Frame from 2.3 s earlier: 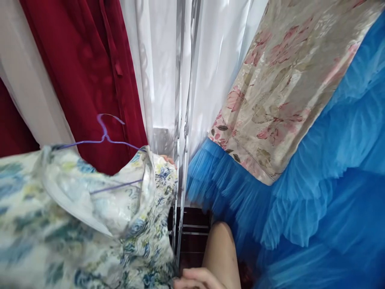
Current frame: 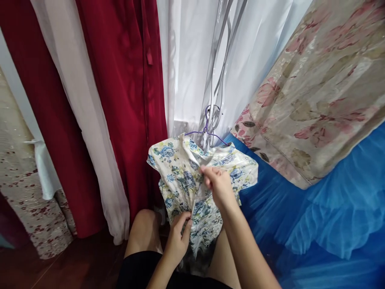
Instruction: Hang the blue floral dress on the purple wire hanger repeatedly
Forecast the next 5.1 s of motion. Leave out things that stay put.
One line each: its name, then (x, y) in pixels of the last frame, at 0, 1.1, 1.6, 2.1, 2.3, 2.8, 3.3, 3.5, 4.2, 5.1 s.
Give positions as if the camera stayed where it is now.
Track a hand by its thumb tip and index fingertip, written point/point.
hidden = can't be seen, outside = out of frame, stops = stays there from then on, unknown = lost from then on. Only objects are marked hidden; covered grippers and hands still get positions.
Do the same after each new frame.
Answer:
blue floral dress: (197, 193) (199, 188) (197, 180) (206, 192) (211, 206) (227, 237) (209, 198) (195, 198) (198, 189) (142, 225)
purple wire hanger: (206, 136) (206, 136) (206, 136) (206, 136) (206, 136) (206, 136) (206, 136) (206, 136) (206, 136) (161, 161)
left hand: (192, 221)/(194, 218) (204, 147)/(206, 149) (175, 123)/(177, 129) (169, 165)/(169, 166) (200, 171)/(201, 175) (222, 218)/(219, 222) (193, 183)/(186, 188) (168, 172)/(164, 178) (175, 134)/(170, 137) (196, 129)/(188, 154)
right hand: (201, 167)/(206, 181) (209, 153)/(209, 150) (204, 166)/(209, 167) (214, 192)/(216, 178) (216, 206)/(215, 192) (234, 202)/(233, 207) unknown

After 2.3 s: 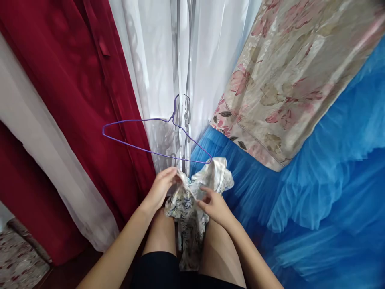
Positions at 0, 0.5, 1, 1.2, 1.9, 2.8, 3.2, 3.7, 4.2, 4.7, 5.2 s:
blue floral dress: (194, 205) (208, 236) (188, 198) (175, 199) (178, 189) (102, 248) (191, 200) (183, 200) (184, 193) (193, 188) (185, 183)
purple wire hanger: (165, 136) (165, 136) (165, 136) (165, 136) (165, 136) (116, 170) (201, 125) (184, 137) (191, 137) stops
left hand: (178, 171)/(180, 174) (203, 216)/(202, 220) (170, 185)/(164, 191) (144, 177)/(140, 184) (147, 134)/(142, 138) (162, 127)/(157, 155) (143, 166)/(156, 163) (165, 206)/(163, 198) (175, 213)/(169, 202) (192, 225)/(193, 218) (192, 224)/(196, 227)
right hand: (200, 203)/(199, 188) (212, 198)/(212, 203) unknown

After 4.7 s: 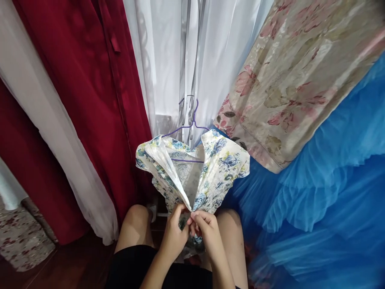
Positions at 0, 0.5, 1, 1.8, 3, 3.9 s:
blue floral dress: (191, 183) (184, 178) (187, 182) (193, 179) (206, 202) (179, 205)
left hand: (189, 219)/(190, 212) (189, 217)/(192, 220) (184, 154)/(189, 146) (147, 159)/(145, 160) (207, 182)/(210, 189) (147, 178)/(150, 171)
right hand: (191, 212)/(188, 226) (200, 147)/(196, 152) (198, 147)/(193, 154) (194, 166)/(188, 172) (216, 198)/(210, 202) (203, 174)/(204, 170)

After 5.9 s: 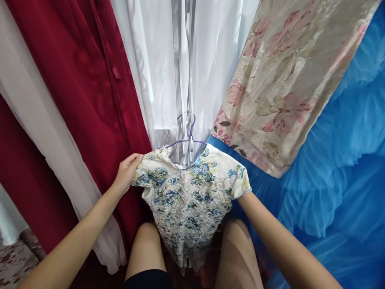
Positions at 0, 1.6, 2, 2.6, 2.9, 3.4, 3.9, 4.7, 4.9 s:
blue floral dress: (189, 201) hidden (172, 200) (177, 201) (183, 197) (181, 197) (175, 198) (182, 194) (191, 204)
purple wire hanger: (190, 144) hidden (180, 147) (174, 149) stops

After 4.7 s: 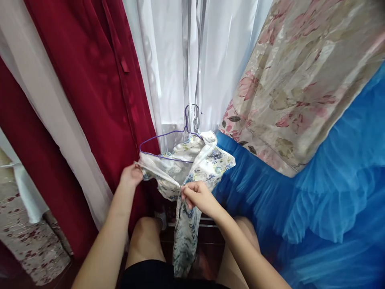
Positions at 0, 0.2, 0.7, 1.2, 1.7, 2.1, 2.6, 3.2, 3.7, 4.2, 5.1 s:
blue floral dress: (188, 189) (196, 199) (207, 241) (219, 191) (191, 197) (182, 189) (190, 182) (193, 187) (117, 237) (199, 207) (190, 209)
purple wire hanger: (182, 141) (182, 141) (182, 141) (182, 141) (182, 141) (182, 141) (182, 141) (175, 125) (132, 167) (200, 135) (181, 154)
right hand: (182, 189)/(184, 201) (197, 198)/(197, 211) (212, 209)/(210, 219) (231, 148)/(235, 148) (212, 150)/(211, 149) (211, 150)/(212, 149) (213, 151)/(206, 153) (240, 124)/(232, 132) (201, 170)/(200, 175) (261, 154)/(261, 162) (252, 154)/(249, 160)

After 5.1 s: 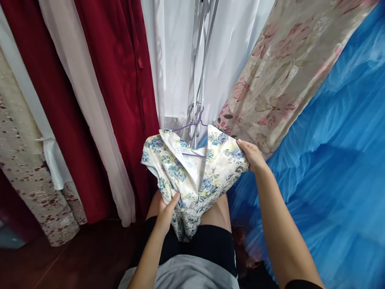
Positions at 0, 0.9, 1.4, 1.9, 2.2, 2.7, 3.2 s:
blue floral dress: (191, 178) (199, 176) (197, 176) (200, 180) (200, 180) (197, 171) (215, 195)
purple wire hanger: (196, 130) (208, 150) stops
left hand: (178, 192)/(175, 185) (192, 202)/(187, 195) (198, 201)/(199, 201) (195, 166)/(197, 159) (203, 135)/(204, 138) (161, 154)/(157, 159) (221, 173)/(222, 174)
right hand: (237, 141)/(235, 146) (203, 200)/(201, 210) (203, 162)/(204, 167) (207, 142)/(205, 146) (203, 145)/(203, 151) (198, 164)/(197, 168) (227, 182)/(225, 181)

